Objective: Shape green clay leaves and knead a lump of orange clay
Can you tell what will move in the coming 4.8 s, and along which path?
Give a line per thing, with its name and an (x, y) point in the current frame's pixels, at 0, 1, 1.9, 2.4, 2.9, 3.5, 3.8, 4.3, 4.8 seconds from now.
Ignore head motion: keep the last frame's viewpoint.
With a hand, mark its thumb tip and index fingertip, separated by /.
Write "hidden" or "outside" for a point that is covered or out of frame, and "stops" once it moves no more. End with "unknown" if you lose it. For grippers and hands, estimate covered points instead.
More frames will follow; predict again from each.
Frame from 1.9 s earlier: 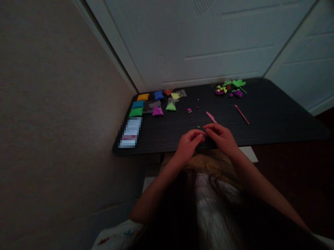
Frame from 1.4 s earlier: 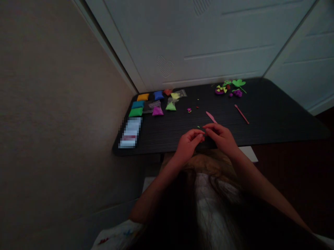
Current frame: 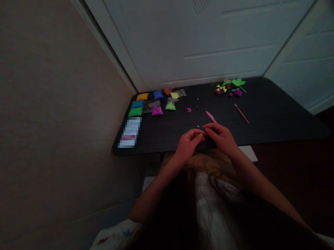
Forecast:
left hand: (203, 135)/(205, 134) (203, 135)/(205, 135) (204, 136)/(206, 136) (205, 138)/(208, 138) (202, 134)/(206, 131) (200, 132)/(202, 129) (201, 133)/(202, 127) (198, 130)/(200, 127) (194, 129)/(195, 124)

